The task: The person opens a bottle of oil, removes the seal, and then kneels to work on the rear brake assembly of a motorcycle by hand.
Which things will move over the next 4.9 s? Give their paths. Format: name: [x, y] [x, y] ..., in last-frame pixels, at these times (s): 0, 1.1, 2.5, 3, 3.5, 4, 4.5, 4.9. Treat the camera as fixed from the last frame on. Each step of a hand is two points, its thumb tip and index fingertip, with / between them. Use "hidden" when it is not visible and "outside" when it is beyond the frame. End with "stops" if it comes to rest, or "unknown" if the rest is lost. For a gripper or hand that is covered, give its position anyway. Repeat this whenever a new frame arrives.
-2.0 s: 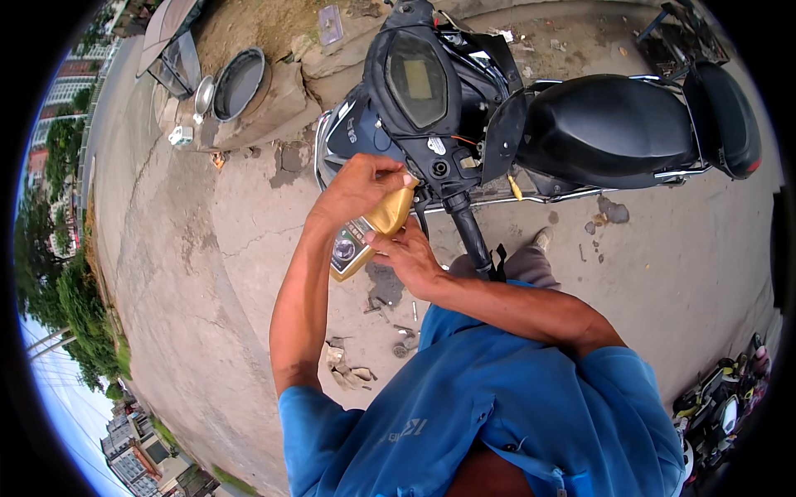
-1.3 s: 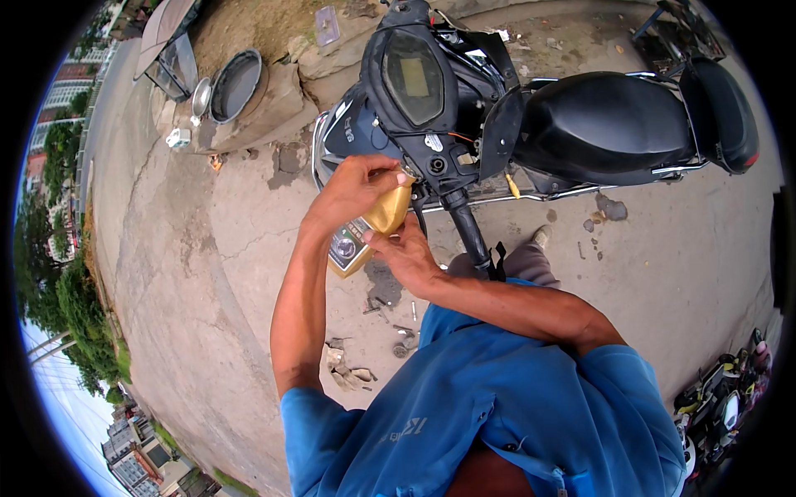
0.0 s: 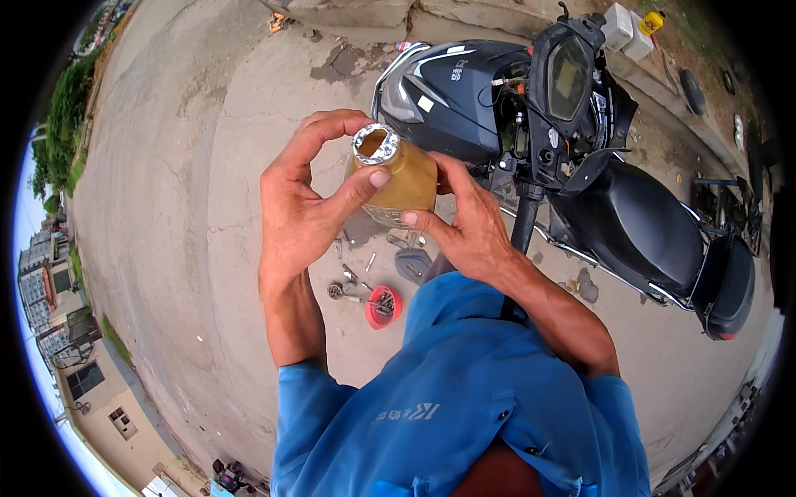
gold oil bottle: [396, 180] [285, 111] [309, 75] [310, 81] [347, 28] [365, 10] outside [456, 11]
left hand: [383, 171]/[366, 123] [262, 114]/[258, 85] [273, 52]/[289, 28] [287, 45]/[308, 20] outside outside outside outside
right hand: [405, 218]/[422, 163] [295, 143]/[308, 99] [314, 99]/[355, 101] [353, 103]/[363, 94] [358, 62]/[368, 63] [363, 43]/[375, 46] [425, 25]/[429, 30] [469, 46]/[462, 50]

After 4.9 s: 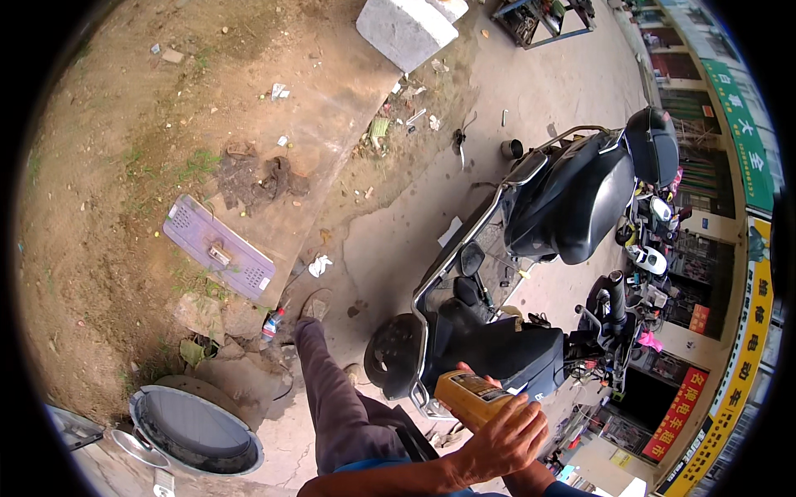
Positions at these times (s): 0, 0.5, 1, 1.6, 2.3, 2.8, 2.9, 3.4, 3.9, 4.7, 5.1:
gold oil bottle: [479, 403] [482, 402] [512, 460] [533, 487] [532, 494] [547, 481] [548, 480] [547, 477] [537, 485] [525, 457] [501, 407]
left hand: [537, 439]/[541, 421] [544, 435]/[550, 423] [543, 490]/[558, 480] outside/[566, 494] outside/[552, 493] [555, 488]/[567, 482] [556, 488]/[568, 482] [554, 487]/[568, 481] [544, 496]/[559, 489] [552, 485]/[568, 475] [544, 447]/[555, 435]
right hand: [491, 374]/[462, 366] [492, 380]/[463, 366] [494, 444]/[489, 426] [527, 481]/[521, 457] [515, 490]/[523, 474] [534, 476]/[543, 464] [535, 476]/[543, 463] [531, 469]/[544, 459] [518, 477]/[532, 467] [516, 456]/[523, 445] [509, 409]/[515, 396]

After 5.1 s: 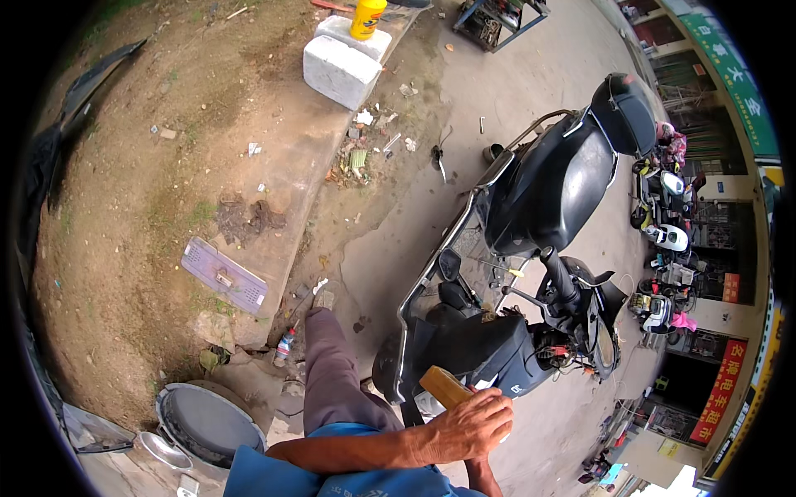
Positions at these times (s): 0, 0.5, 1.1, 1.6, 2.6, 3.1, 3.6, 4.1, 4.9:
gold oil bottle: [453, 391] [430, 332] [441, 342] [463, 376] outside outside [538, 487] [564, 455] [571, 403]
left hand: [496, 434]/[506, 421] [467, 375]/[482, 354] [478, 390]/[494, 369] [492, 430]/[513, 414] outside outside [541, 496]/[555, 488] [571, 461]/[580, 452] [586, 400]/[582, 385]
right hand: [470, 397]/[477, 383] [452, 358]/[459, 343] [461, 369]/[465, 355] [454, 406]/[477, 382] outside outside/[502, 493] [519, 487]/[537, 477] [547, 460]/[561, 444] [560, 414]/[563, 391]

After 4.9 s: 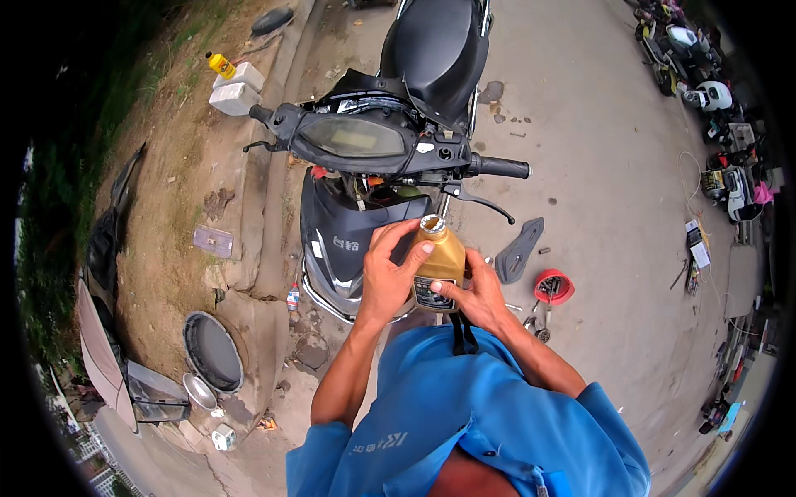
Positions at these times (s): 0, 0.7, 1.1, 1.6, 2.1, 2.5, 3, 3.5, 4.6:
gold oil bottle: [438, 263] [421, 250] [416, 252] [413, 256] [413, 256] [412, 258] [412, 260] [411, 260] [416, 252]
left hand: [431, 245]/[417, 222] [414, 215]/[401, 207] [413, 213]/[400, 207] [408, 213]/[399, 209] stops
right hand: [434, 287]/[452, 255] [422, 265]/[432, 240] [418, 267]/[427, 245] [416, 268]/[424, 248] [415, 269]/[422, 251] [417, 268]/[423, 252] [416, 271]/[422, 254] [415, 271]/[422, 255] [419, 267]/[429, 246]

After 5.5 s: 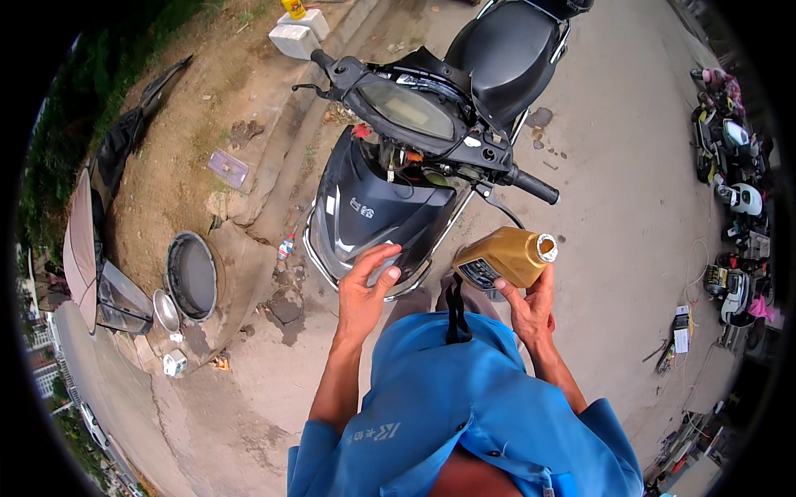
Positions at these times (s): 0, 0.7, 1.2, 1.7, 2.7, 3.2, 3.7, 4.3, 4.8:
gold oil bottle: [504, 258] [537, 265] [535, 263] [538, 270] [534, 271] [534, 270] [530, 271] stops
left hand: [400, 271]/[398, 251] [308, 291]/[316, 278] [300, 293]/[308, 279] [304, 289]/[311, 275] [306, 291]/[313, 275] [308, 289]/[315, 274] stops
right hand: [494, 284]/[520, 254] [530, 288]/[567, 255] [528, 285]/[563, 256] [529, 291]/[565, 263] [526, 292]/[561, 264] [526, 292]/[561, 263] [523, 293]/[559, 262] [520, 295]/[556, 266] [518, 294]/[553, 268]

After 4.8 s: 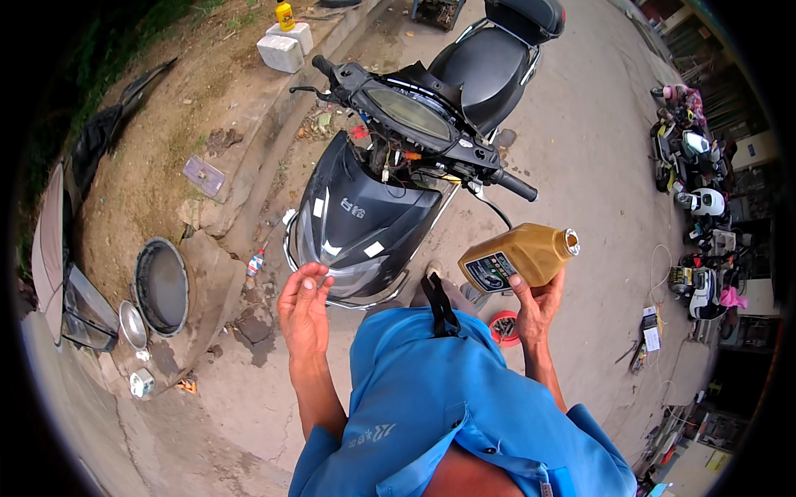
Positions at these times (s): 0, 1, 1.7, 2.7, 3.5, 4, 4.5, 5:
gold oil bottle: [517, 258] [509, 258] [446, 246] [419, 231] [420, 231] [450, 237] [518, 300] [483, 365]
right hand: [513, 277]/[539, 253] [503, 280]/[529, 252] [448, 262]/[460, 237] [418, 244]/[423, 232] [422, 242]/[422, 233] [443, 259]/[467, 234] [507, 315]/[544, 297] [477, 380]/[517, 360]

